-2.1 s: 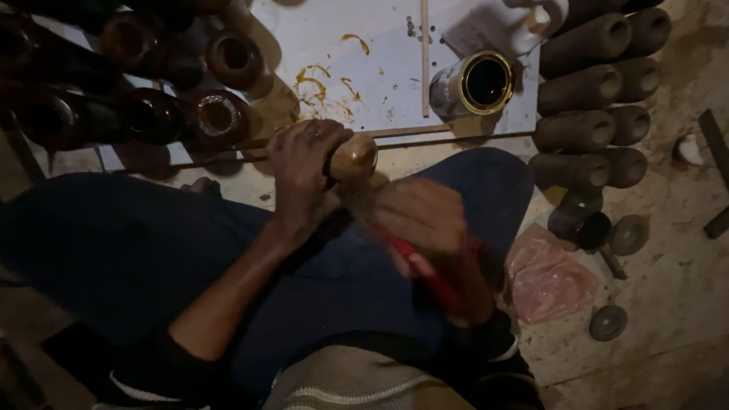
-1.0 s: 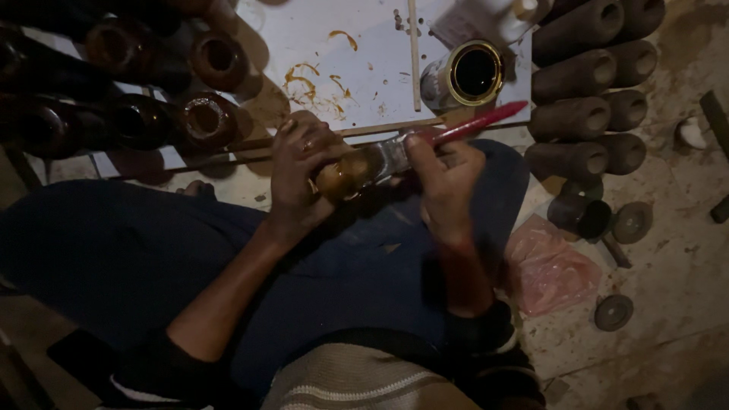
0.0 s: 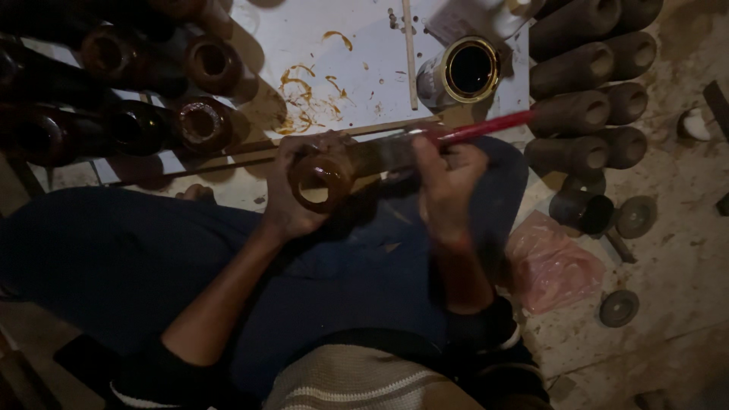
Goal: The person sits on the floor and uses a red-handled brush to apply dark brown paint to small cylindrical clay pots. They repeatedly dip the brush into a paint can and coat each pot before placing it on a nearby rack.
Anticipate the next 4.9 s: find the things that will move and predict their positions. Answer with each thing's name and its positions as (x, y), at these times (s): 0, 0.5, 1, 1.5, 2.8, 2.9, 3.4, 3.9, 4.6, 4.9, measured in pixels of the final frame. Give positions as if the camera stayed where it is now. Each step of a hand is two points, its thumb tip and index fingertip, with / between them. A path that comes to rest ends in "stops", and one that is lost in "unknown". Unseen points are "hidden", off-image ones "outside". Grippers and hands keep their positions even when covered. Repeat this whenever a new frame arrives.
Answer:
red-handled paintbrush: (435, 139) (440, 162) (435, 142) (403, 249) (546, 103) (558, 97) (541, 69) (544, 68) (462, 94) (419, 88)
cylindrical clay pot: (321, 180) (330, 170) (333, 171) (333, 158) (315, 101) (316, 103) (311, 96) (313, 111) (328, 115) (328, 119)
left hand: (353, 196)/(325, 144) (360, 188)/(333, 138) (362, 190)/(342, 142) (340, 178)/(324, 135) (342, 129)/(276, 64) (336, 130)/(289, 79) (344, 139)/(343, 59) (331, 134)/(240, 53) (271, 140)/(261, 115) (268, 141)/(267, 118)
right hand: (420, 146)/(414, 148) (410, 165)/(412, 155) (418, 145)/(416, 145) (354, 211)/(356, 196) (543, 90)/(517, 99) (548, 84)/(518, 100) (517, 62)/(519, 54) (527, 52)/(511, 73) (471, 92)/(448, 92) (397, 86)/(399, 84)

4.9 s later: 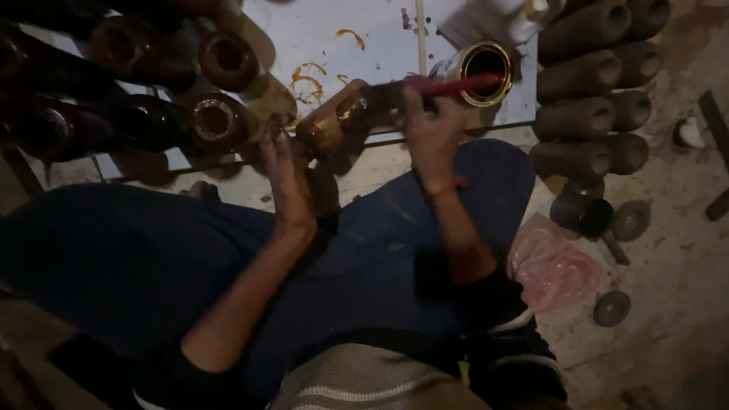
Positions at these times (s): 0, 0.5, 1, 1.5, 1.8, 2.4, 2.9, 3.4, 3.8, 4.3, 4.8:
red-handled paintbrush: (427, 89) (396, 187) (375, 155) (399, 133) (423, 119) (439, 109) (407, 155) (428, 114) (412, 119) (433, 116) (393, 146)
cylindrical clay pot: (335, 117) (341, 119) (342, 119) (352, 124) (351, 124) (344, 123) (352, 123) (350, 125) (349, 125) (351, 124) (343, 122)
left hand: (276, 138)/(271, 115) (282, 144)/(278, 120) (295, 147)/(282, 121) (334, 157)/(303, 122) (333, 150)/(300, 116) (310, 146)/(286, 118) (309, 149)/(288, 114) (312, 145)/(289, 113) (307, 145)/(285, 109) (309, 145)/(290, 113) (276, 146)/(283, 120)
right hand: (406, 87)/(407, 84) (366, 171)/(374, 157) (366, 149)/(372, 126) (390, 128)/(392, 118) (407, 121)/(409, 111) (424, 106)/(425, 114) (377, 151)/(375, 148) (402, 117)/(397, 115) (395, 122)/(393, 120) (413, 106)/(414, 100) (381, 140)/(385, 123)

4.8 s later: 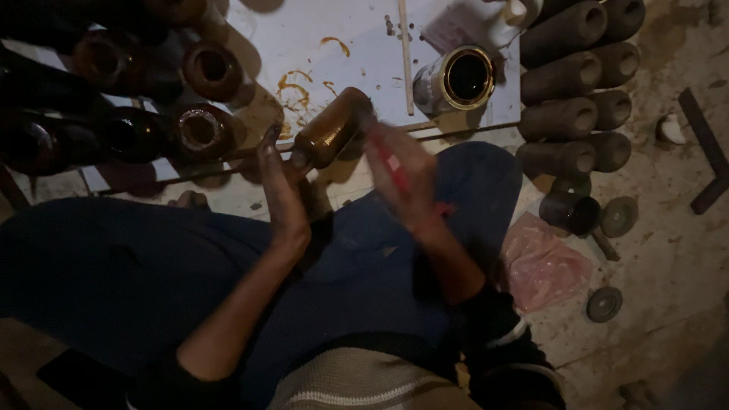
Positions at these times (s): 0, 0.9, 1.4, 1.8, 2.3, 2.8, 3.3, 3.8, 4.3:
red-handled paintbrush: (382, 150) (360, 170) (361, 194) (376, 176) (373, 183) (397, 132) (411, 104) (544, 81) (536, 63)
left hand: (265, 153)/(273, 128) (254, 149)/(275, 136) (254, 148)/(277, 138) (258, 148)/(276, 131) (257, 147)/(277, 133) (265, 150)/(273, 131) (277, 148)/(274, 125) (353, 183)/(302, 127) (363, 192)/(319, 130)
right hand: (369, 145)/(372, 128) (349, 163)/(349, 150) (341, 183)/(343, 175) (356, 170)/(358, 161) (352, 173)/(351, 168) (381, 130)/(382, 122) (392, 102)/(392, 94) (518, 84)/(525, 76) (509, 60)/(522, 68)

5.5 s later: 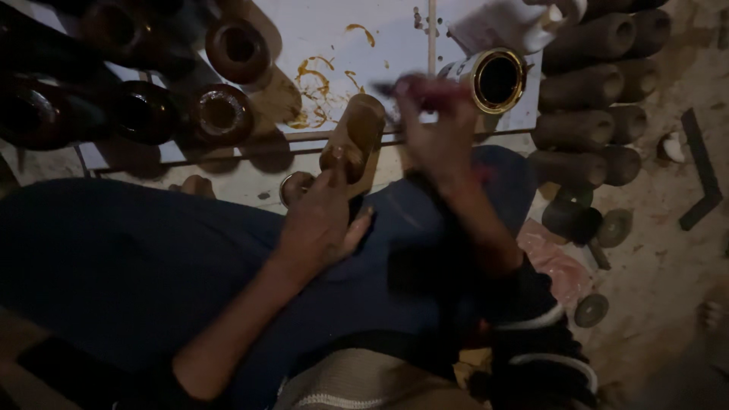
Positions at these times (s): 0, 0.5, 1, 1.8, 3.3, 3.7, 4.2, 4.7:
red-handled paintbrush: (419, 96) (399, 190) (437, 197) (435, 73) (391, 159) (384, 158) (376, 173) (411, 181)
left hand: (369, 214)/(336, 152) (356, 214)/(330, 152) (349, 213)/(316, 146) (346, 213)/(319, 148) (347, 207)/(306, 134) (353, 213)/(330, 153) (355, 218)/(338, 155) (349, 214)/(314, 146)
right hand: (401, 90)/(403, 85) (388, 191)/(383, 180) (412, 193)/(412, 187) (419, 75)/(420, 71) (386, 148)/(390, 137) (374, 152)/(374, 145) (367, 171)/(367, 158) (396, 166)/(393, 155)

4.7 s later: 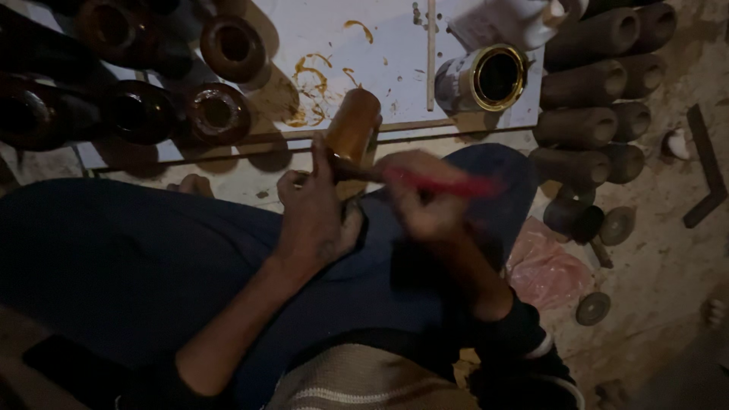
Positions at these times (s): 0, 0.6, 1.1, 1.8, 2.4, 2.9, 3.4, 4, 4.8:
red-handled paintbrush: (410, 179) (411, 121) (461, 138) (452, 122) (505, 122) (560, 60) (582, 69) (411, 87) (405, 183)
cylindrical clay pot: (352, 129) (341, 127) (338, 116) (327, 64) (320, 66) (327, 112) (329, 106) (336, 108) (346, 112)
left hand: (349, 212)/(313, 143) (346, 191)/(280, 120) (321, 186)/(293, 120) (340, 17)/(324, 29) (357, 94)/outside (320, 166)/(254, 112) (333, 164)/(270, 114) (339, 173)/(275, 119) (343, 186)/(292, 120)
right hand: (395, 164)/(392, 153) (387, 133)/(388, 112) (459, 134)/(439, 135) (448, 111)/(421, 138) (522, 114)/(497, 113) (539, 47)/(537, 60) (570, 52)/(560, 65) (407, 83)/(395, 86) (372, 153)/(383, 146)

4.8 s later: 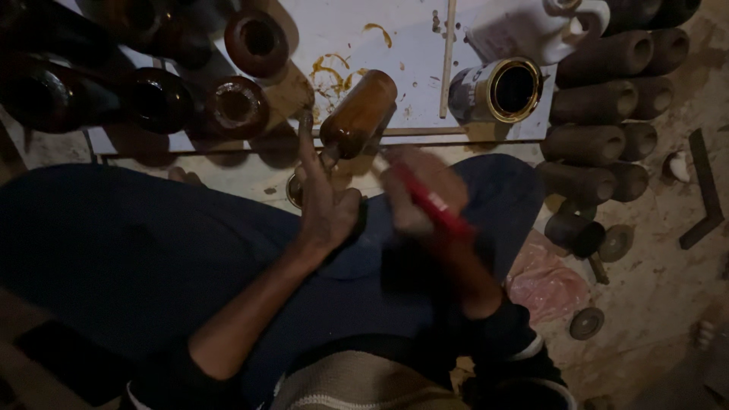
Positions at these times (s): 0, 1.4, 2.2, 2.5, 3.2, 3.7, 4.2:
red-handled paintbrush: (413, 188) (443, 107) (450, 141) (460, 153) (393, 187) (425, 171) (455, 138)
cylindrical clay pot: (358, 114) (357, 118) (360, 128) (360, 127) (362, 129) (369, 131) (375, 132)
left hand: (350, 187)/(305, 119) (342, 189)/(299, 115) (337, 185)/(290, 115) (335, 182)/(290, 112) (345, 171)/(299, 111) (344, 198)/(320, 123) (349, 206)/(332, 130)
right hand: (383, 156)/(395, 150) (426, 106)/(430, 98) (431, 138)/(429, 129) (443, 150)/(446, 139) (382, 186)/(383, 172) (414, 168)/(416, 152) (426, 133)/(423, 125)

